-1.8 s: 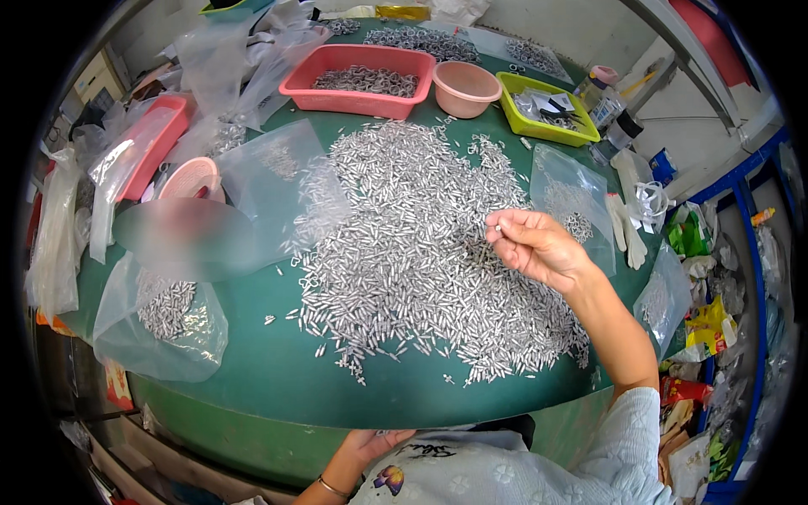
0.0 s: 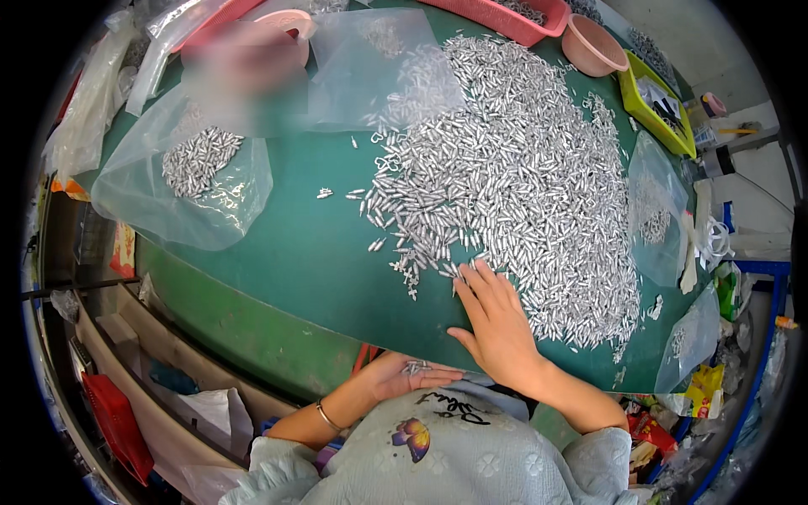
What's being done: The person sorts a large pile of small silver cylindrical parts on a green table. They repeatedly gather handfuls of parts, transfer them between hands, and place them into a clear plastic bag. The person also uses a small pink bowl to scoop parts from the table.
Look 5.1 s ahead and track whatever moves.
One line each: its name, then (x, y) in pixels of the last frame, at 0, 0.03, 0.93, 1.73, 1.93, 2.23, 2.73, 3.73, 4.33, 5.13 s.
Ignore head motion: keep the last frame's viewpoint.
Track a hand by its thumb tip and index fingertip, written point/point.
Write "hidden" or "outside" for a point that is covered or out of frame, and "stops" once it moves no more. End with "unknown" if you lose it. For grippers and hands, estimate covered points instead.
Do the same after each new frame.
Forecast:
left hand: (429, 339)/(453, 351) (429, 340)/(454, 352) (433, 338)/(460, 356) (411, 328)/(446, 348) (410, 335)/(442, 351) (409, 337)/(431, 350) (408, 329)/(444, 347) (418, 333)/(452, 354) (426, 337)/(456, 350) (429, 338)/(456, 358)
right hand: (454, 330)/(459, 284) (456, 334)/(459, 289) (452, 309)/(457, 289) (420, 323)/(424, 300) (420, 340)/(423, 318) (443, 299)/(453, 273) (426, 354)/(426, 338) (474, 328)/(477, 315) (444, 363)/(445, 350) (440, 274)/(440, 261)

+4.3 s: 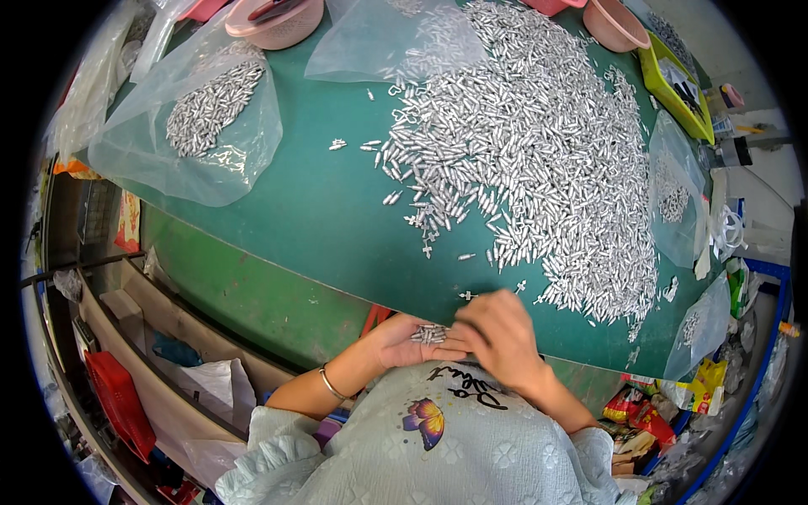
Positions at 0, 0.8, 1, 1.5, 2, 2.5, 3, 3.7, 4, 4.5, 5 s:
left hand: (439, 303)/(470, 318) (442, 304)/(470, 326) (438, 303)/(468, 322) (437, 300)/(457, 320) (445, 324)/(444, 321) (448, 311)/(460, 324) (450, 319)/(467, 333) (455, 318)/(476, 337) (442, 298)/(472, 317) (451, 299)/(480, 325) (453, 305)/(479, 335)
right hand: (460, 330)/(462, 315) (457, 235)/(459, 221) (456, 268)/(454, 252) (469, 286)/(490, 242) (501, 300)/(508, 278) (499, 301)/(505, 280) (492, 304)/(499, 291) (478, 326)/(479, 308) (460, 356)/(456, 338) (465, 315)/(470, 293) (499, 321)/(502, 309)

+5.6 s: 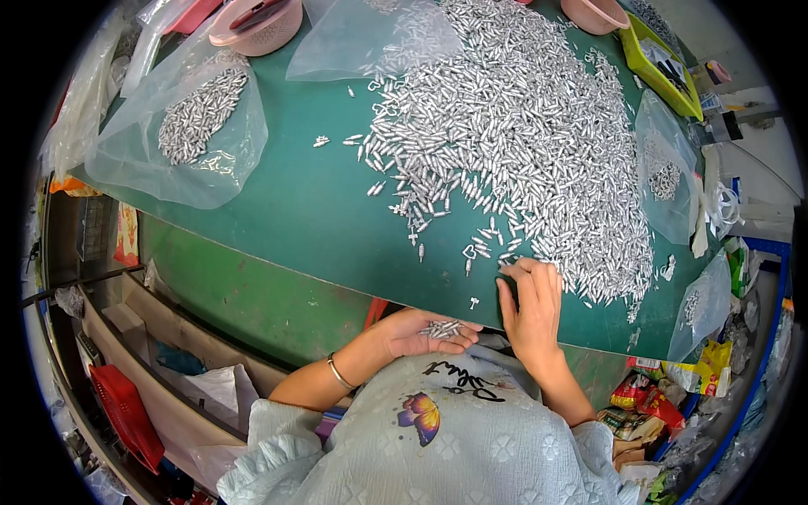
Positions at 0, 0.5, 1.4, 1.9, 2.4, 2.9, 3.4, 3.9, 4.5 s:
handful of small silver cylindrical parts: (442, 330) (458, 331) (461, 330) (461, 331) (462, 335) (458, 333) (458, 330) (453, 334) (439, 334)
left hand: (455, 307)/(476, 327) (475, 305)/(495, 320) (468, 301)/(490, 317) (468, 298)/(494, 310) (470, 315)/(485, 321) (471, 308)/(493, 320) (460, 296)/(490, 309) (469, 313)/(483, 315) (451, 315)/(466, 320)
right hand: (502, 281)/(509, 265) (503, 283)/(507, 266) (499, 282)/(498, 267) (494, 339)/(490, 324) (486, 316)/(487, 301) (495, 288)/(493, 264) (487, 345)/(481, 330) (475, 343)/(476, 330) (463, 282)/(468, 275)

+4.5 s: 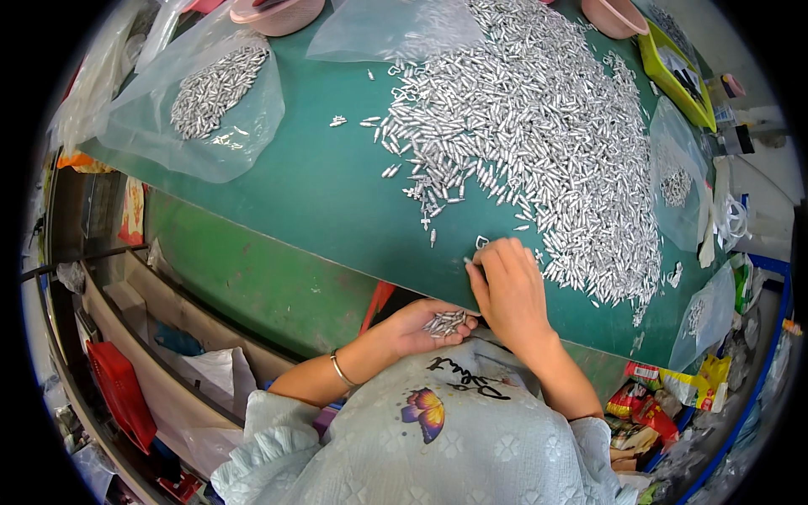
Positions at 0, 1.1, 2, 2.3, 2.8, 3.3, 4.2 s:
handful of small silver cylindrical parts: (444, 324) (422, 318) (238, 132) hidden hidden hidden hidden
left hand: (458, 306)/(472, 312) (438, 291)/(439, 311) (225, 119)/(238, 106) (228, 113)/(239, 95) (371, 161)/(375, 122) (412, 206)/(438, 170) (421, 234)/(446, 202)
right hand: (473, 271)/(478, 264) (433, 229)/(430, 203) (449, 200)/(443, 157) (456, 203)/(447, 166) (455, 201)/(449, 159) (465, 229)/(453, 197) (472, 263)/(467, 224)

